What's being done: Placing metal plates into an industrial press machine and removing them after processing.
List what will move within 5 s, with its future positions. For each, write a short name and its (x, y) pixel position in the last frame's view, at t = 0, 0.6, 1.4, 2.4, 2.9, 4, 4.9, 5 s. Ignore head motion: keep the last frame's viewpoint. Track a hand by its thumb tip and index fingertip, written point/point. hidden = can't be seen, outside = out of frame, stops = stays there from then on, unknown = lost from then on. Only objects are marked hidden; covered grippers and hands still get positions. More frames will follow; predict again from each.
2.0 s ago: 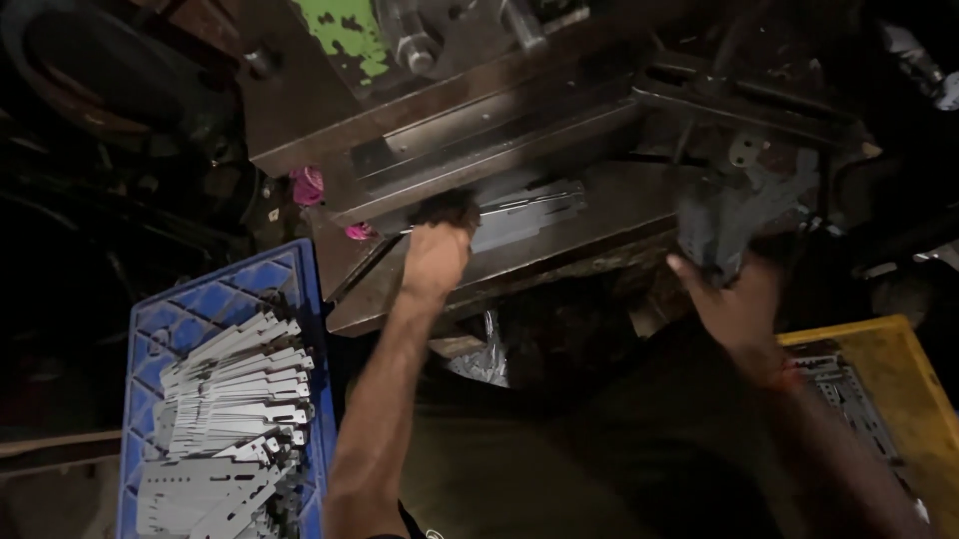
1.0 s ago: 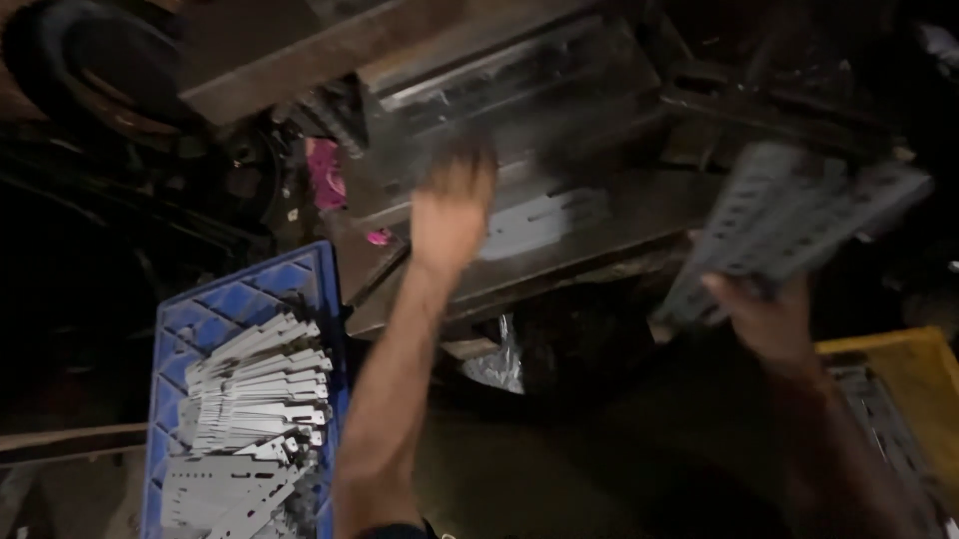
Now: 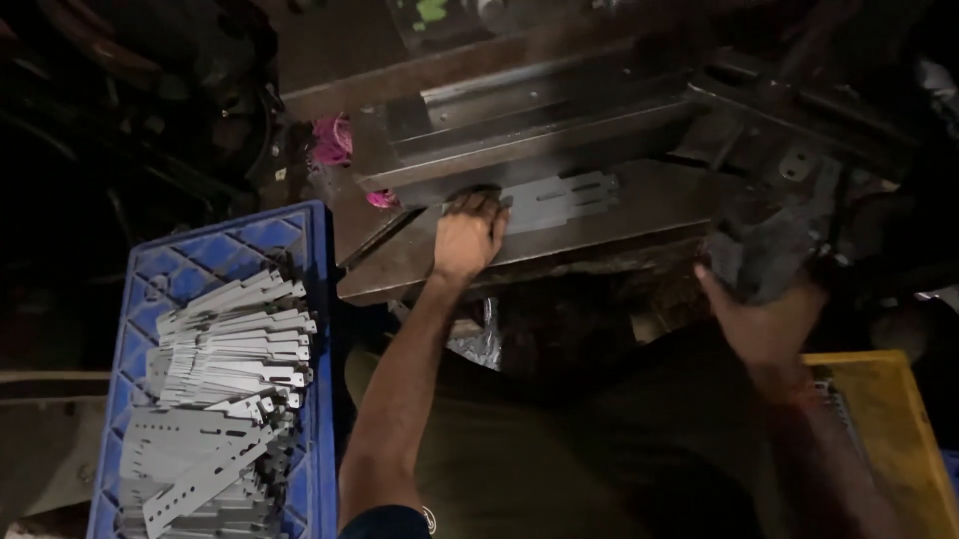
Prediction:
bunch of bent metal plates: (757, 255) (514, 136) (765, 322) (770, 334) (768, 286) (636, 235) (738, 331) (734, 329)
perforated metal plate: (536, 204) (536, 204) (506, 180) (540, 45) hidden hidden hidden hidden
perforated metal plate: hidden hidden hidden (531, 205) (531, 205) (531, 205) (544, 55) (547, 46)
left hand: (505, 210)/(495, 202) (505, 215)/(493, 202) (504, 193)/(517, 174) (725, 404)/(703, 324) (653, 378)/(638, 320) (563, 287)/(563, 271) (527, 85)/(546, 48) (569, 108)/(559, 67)
right hand: (700, 270)/(732, 254) (563, 151)/(562, 120) (766, 373)/(750, 354) (741, 346)/(718, 329) (707, 303)/(723, 280) (631, 269)/(647, 225) (730, 325)/(732, 320) (721, 330)/(719, 324)

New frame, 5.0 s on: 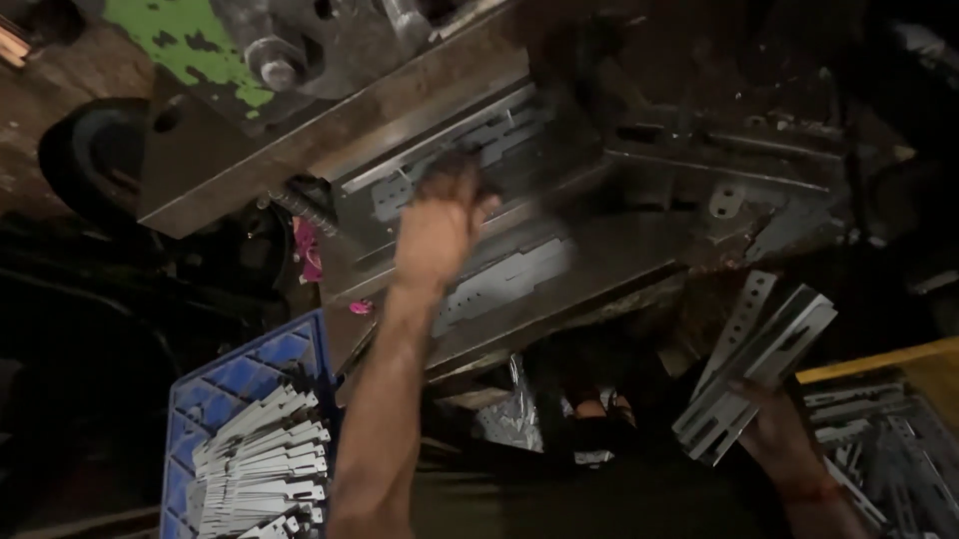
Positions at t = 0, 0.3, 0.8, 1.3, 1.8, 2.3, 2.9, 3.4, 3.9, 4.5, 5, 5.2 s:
bunch of bent metal plates: (754, 371) (750, 359) (701, 327) (514, 289) (470, 226) outside (909, 461) hidden hidden hidden hidden hidden
perforated metal plate: (457, 162) (439, 162) (439, 162) (439, 162) (446, 189) hidden hidden hidden hidden hidden hidden hidden
perforated metal plate: (502, 281) (502, 281) (502, 281) (502, 281) (502, 281) (520, 255) (443, 268) (493, 275) (462, 150) (468, 157) stops
perforated metal plate: hidden hidden hidden hidden hidden hidden hidden (488, 304) (488, 304) (532, 273) (504, 306) (503, 306)
left hand: (492, 207)/(474, 175) (493, 296)/(483, 281) (492, 296)/(488, 286) (490, 306)/(479, 286) (487, 295)/(481, 286) (504, 269)/(484, 256) (394, 301)/(372, 300) (431, 321)/(438, 293) (445, 202)/(446, 175) (524, 297)/(526, 275) (503, 329)/(504, 329) (494, 336)/(497, 329)
right hand: (735, 376)/(738, 366) (727, 381)/(734, 351) (750, 325)/(755, 288) (548, 299)/(539, 261) (516, 236)/(504, 202) (929, 462)/outside (898, 503)/(934, 474) (687, 413)/(690, 375) (691, 403)/(693, 379) (665, 330)/(654, 308) (560, 255)/(570, 223) (486, 239)/(490, 178)

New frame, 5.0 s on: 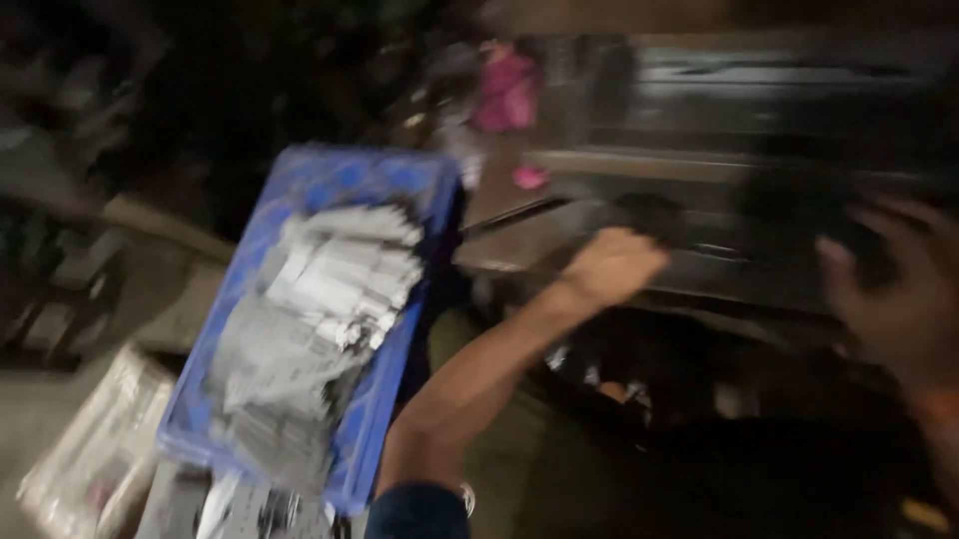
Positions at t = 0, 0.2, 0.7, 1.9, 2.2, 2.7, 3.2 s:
perforated metal plate: (779, 75) (779, 75) outside outside (736, 217) (774, 334) hidden
perforated metal plate: (667, 247) (666, 246) (755, 84) (788, 76) (797, 73) (812, 323) hidden
left hand: (653, 268)/(651, 268) (641, 269)/(644, 264) (701, 141)/(733, 104) (644, 382)/(638, 368) (646, 372)/(644, 369) (631, 358)/(631, 353) (663, 384)/(657, 370)
right hand: (812, 229)/(854, 201) (742, 167)/(805, 101) (957, 389)/(942, 375) (924, 336)/outside (804, 227)/(807, 152) (833, 360)/(850, 338) outside

